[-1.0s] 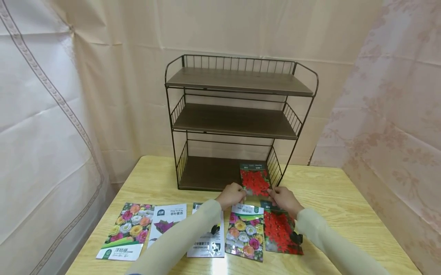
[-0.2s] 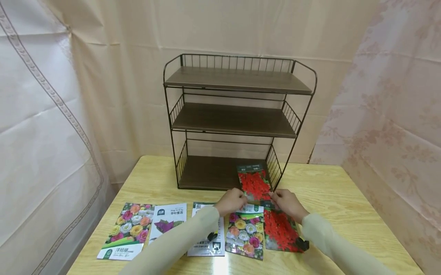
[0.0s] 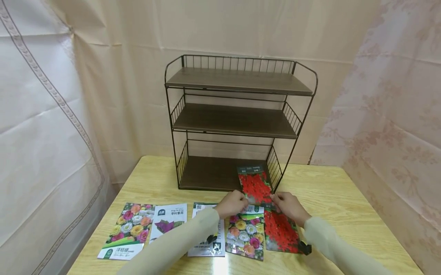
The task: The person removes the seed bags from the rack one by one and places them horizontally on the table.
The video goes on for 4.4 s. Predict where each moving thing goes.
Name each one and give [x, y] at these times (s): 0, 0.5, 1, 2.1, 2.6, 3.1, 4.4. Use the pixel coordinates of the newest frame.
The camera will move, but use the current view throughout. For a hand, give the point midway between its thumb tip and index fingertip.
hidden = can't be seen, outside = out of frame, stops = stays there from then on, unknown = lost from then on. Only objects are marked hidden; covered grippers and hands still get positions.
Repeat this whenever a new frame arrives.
red flower seed packet: [255, 186] [254, 189] [258, 194] [264, 204] [268, 206] [272, 211] [287, 215]
left hand: [247, 205] [249, 213] [250, 218] [257, 229] [261, 233] [266, 239] [278, 241]
right hand: [273, 200] [274, 204] [277, 209] [284, 222] [288, 225] [294, 228] [307, 238]

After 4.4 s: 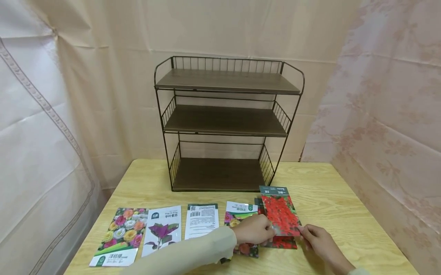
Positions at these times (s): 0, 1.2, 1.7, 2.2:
red flower seed packet: [280, 211] [296, 209] [303, 209] [306, 213]
left hand: [273, 237] [285, 232] [293, 232] [296, 236]
right hand: [300, 233] [315, 230] [323, 231] [328, 233]

